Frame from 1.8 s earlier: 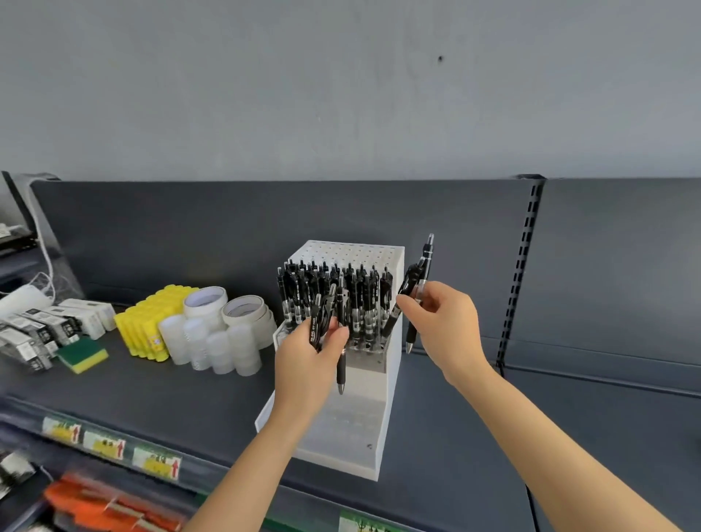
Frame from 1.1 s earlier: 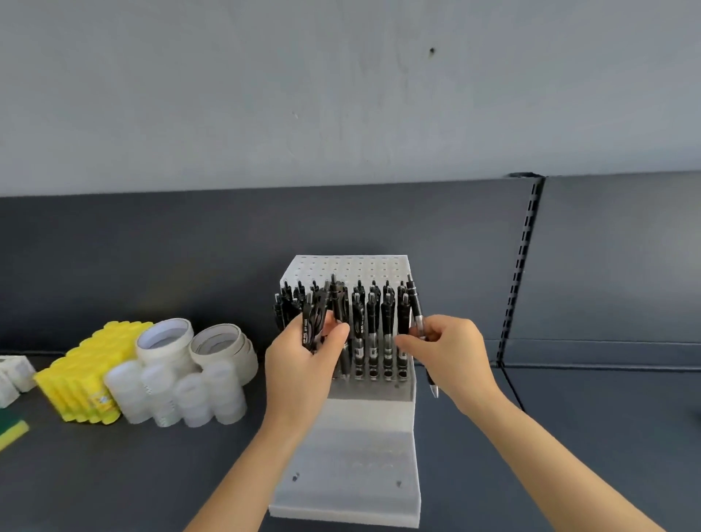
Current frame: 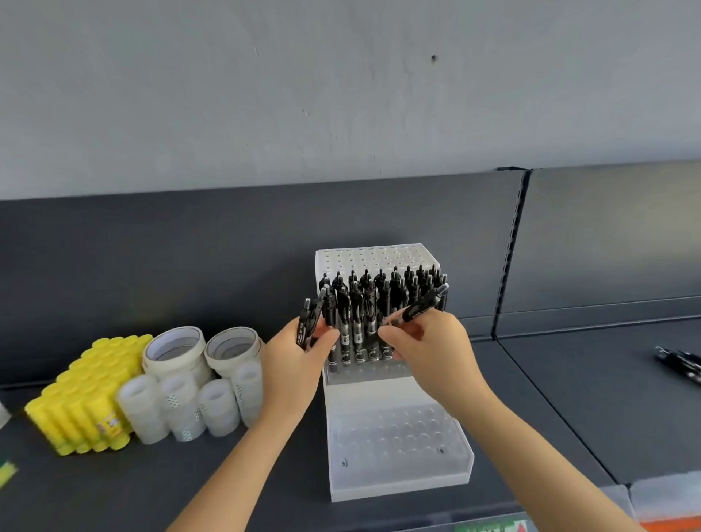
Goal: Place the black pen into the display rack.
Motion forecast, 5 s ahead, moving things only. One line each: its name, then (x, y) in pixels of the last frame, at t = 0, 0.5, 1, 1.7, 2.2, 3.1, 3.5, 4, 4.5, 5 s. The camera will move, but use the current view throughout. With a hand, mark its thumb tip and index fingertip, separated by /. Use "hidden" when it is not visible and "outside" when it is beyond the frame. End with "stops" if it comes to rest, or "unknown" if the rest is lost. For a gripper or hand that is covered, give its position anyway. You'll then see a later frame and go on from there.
black pen: (414, 310) (374, 311) (349, 321) (343, 324) hidden hidden hidden hidden hidden hidden
bunch of black pens: (313, 320) (302, 334) (281, 333) (289, 333) (313, 345) (315, 330) (356, 339) hidden hidden hidden
black pen: hidden hidden hidden hidden hidden hidden (360, 336) (384, 308) (377, 318) (374, 319)
left hand: (332, 329)/(332, 332) (321, 331)/(322, 343) (289, 334)/(294, 354) (299, 334)/(304, 354) (332, 337)/(342, 348) (316, 334)/(323, 330) (371, 341)/(369, 335) (368, 371)/(352, 362) (367, 381)/(353, 369) (367, 390)/(356, 381)
right hand: (383, 325)/(390, 344) (357, 323)/(371, 334) (343, 342)/(362, 354) (346, 351)/(367, 365) (368, 296)/(365, 299) (356, 298)/(361, 300) (366, 320)/(365, 325) (393, 262)/(393, 268) (382, 288)/(392, 295) (376, 294)/(392, 302)

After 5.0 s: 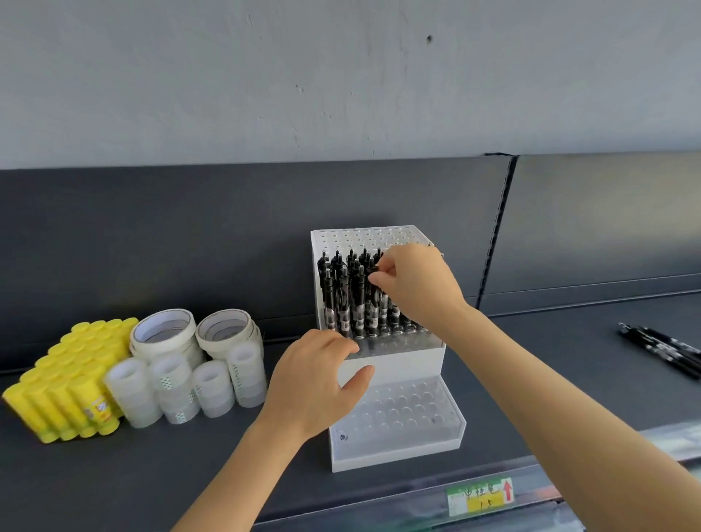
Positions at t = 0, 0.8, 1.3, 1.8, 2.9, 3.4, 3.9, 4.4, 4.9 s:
bunch of black pens: (660, 350) (660, 350) (660, 350) (660, 350) outside outside (662, 326) (626, 309) (503, 310)
black pen: (674, 342) (674, 342) (674, 342) (674, 342) (690, 347) outside outside (671, 335) (581, 344)
left hand: (370, 363)/(357, 356) (461, 378)/(445, 364) (622, 362)/(601, 339) (669, 361)/(647, 350) (672, 341)/(650, 338) (661, 349)/(641, 333) (638, 331)/(637, 335) (652, 304)/(636, 312) (553, 307)/(558, 318)
right hand: (376, 272)/(391, 280) (479, 317)/(484, 304) (630, 347)/(625, 342) outside (691, 351)/outside outside outside (673, 341)/(683, 342) (577, 351)/(591, 355)

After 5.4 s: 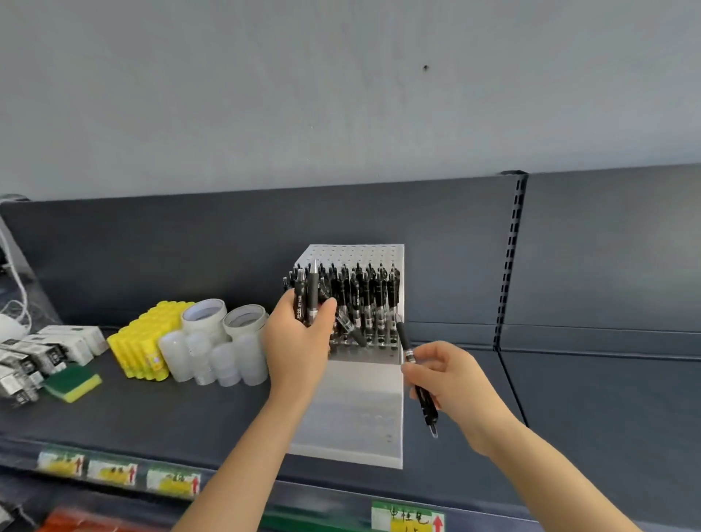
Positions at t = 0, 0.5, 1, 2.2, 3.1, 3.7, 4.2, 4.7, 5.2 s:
bunch of black pens: (308, 302) (319, 276) (339, 295) (338, 267) (337, 271) (299, 308) (300, 318) (320, 341) (306, 318)
black pen: (416, 376) (388, 333) (382, 337) (389, 312) (382, 300) (355, 315) (353, 314) hidden hidden
black pen: hidden hidden hidden hidden hidden hidden hidden (334, 340) (354, 355)
left hand: (328, 297)/(317, 311) (327, 279)/(319, 291) (342, 300)/(334, 286) (342, 271)/(324, 281) (347, 278)/(331, 270) (315, 312)/(297, 326) (325, 326)/(301, 337) (351, 356)/(334, 351) (339, 338)/(322, 341)
right hand: (403, 364)/(407, 358) (387, 332)/(389, 337) (390, 337)/(387, 342) (393, 304)/(393, 305) (381, 289)/(382, 289) (350, 300)/(362, 302) (347, 305)/(362, 301) (346, 332)/(346, 339) (387, 357)/(393, 368)

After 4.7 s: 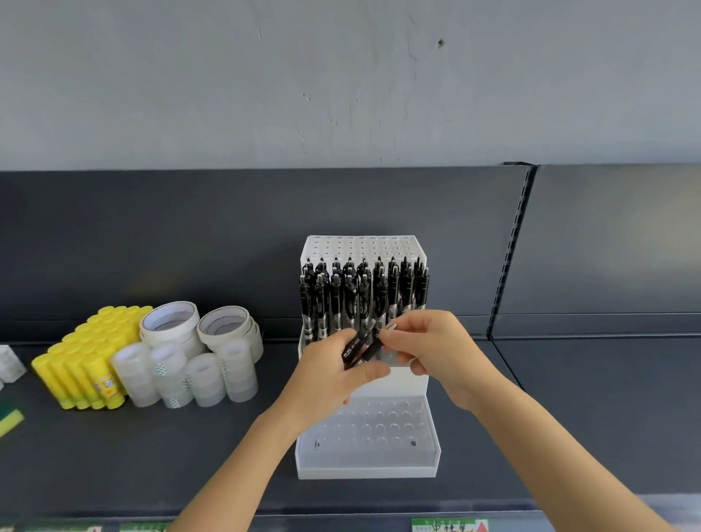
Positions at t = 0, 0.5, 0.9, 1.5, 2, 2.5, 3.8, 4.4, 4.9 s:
bunch of black pens: (356, 349) (335, 323) (358, 321) (341, 323) (343, 330) (344, 350) (345, 333) (351, 334) (392, 336)
black pen: (372, 347) (391, 362) (395, 373) (406, 296) (395, 312) (395, 310) hidden hidden hidden
black pen: hidden hidden hidden hidden hidden hidden (421, 293) (409, 309) hidden
left hand: (393, 363)/(368, 358) (373, 344)/(352, 348) (390, 336)/(374, 347) (350, 324)/(348, 336) (354, 332)/(356, 343) (363, 333)/(355, 350) (348, 326)/(354, 341) (352, 342)/(363, 335) (386, 349)/(391, 336)
right hand: (382, 336)/(385, 344) (423, 360)/(428, 371) (391, 366)/(388, 367) (403, 294)/(408, 299) (386, 317)/(404, 324) (395, 353)/(398, 355) (414, 277)/(422, 279) (400, 302)/(418, 307) (392, 339)/(406, 351)

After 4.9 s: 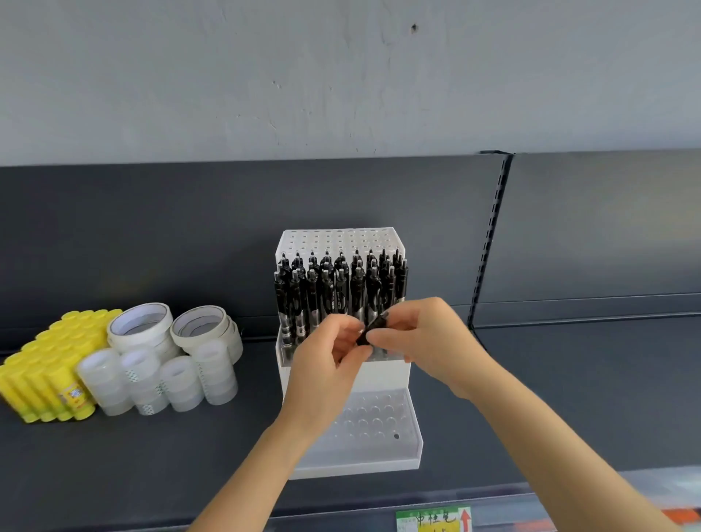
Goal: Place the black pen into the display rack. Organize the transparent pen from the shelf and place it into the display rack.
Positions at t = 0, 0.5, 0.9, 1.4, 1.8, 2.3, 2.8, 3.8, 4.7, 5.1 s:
black pen: (375, 327) (419, 281) (403, 301) (403, 308) hidden hidden hidden hidden hidden hidden
left hand: (365, 344)/(369, 331) (380, 373)/(367, 356) (369, 369)/(360, 351) (369, 375)/(362, 354) (413, 405)/(413, 367) (596, 442)/(585, 405) outside outside outside outside
right hand: (371, 335)/(385, 345) (424, 253)/(431, 263) (399, 285)/(413, 294) (401, 299)/(409, 294) (460, 389)/(470, 366) (678, 448)/(677, 433) outside outside outside outside

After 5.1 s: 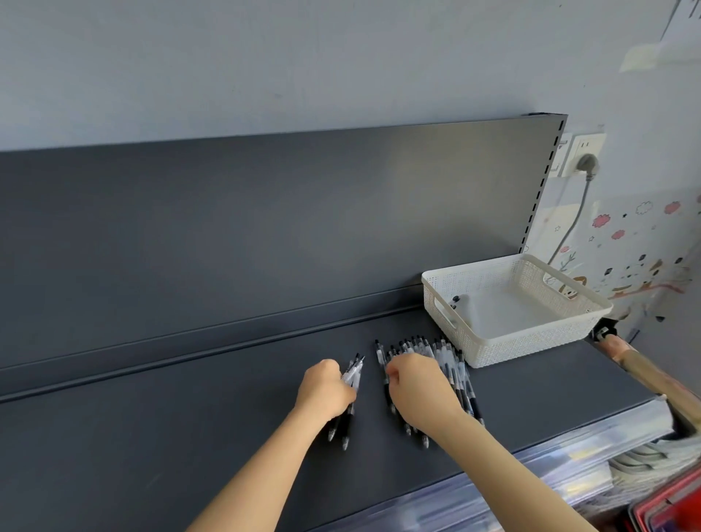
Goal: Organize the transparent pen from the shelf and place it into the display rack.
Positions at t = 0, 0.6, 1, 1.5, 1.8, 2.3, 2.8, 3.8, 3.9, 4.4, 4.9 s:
bunch of transparent pens: (347, 397) (306, 397) (295, 397) (243, 422) (111, 479) outside hidden hidden outside outside outside
pair of transparent pens: (390, 384) (355, 399) (343, 402) (314, 378) (204, 407) outside outside outside outside outside outside
left hand: (339, 390)/(335, 388) (314, 382)/(316, 386) (303, 379)/(308, 384) (249, 392)/(259, 393) (128, 440)/(142, 435) outside outside outside outside outside outside
right hand: (407, 381)/(406, 389) (357, 393)/(367, 393) (343, 396)/(360, 387) (304, 377)/(307, 388) (189, 409)/(192, 426) outside outside outside outside outside outside

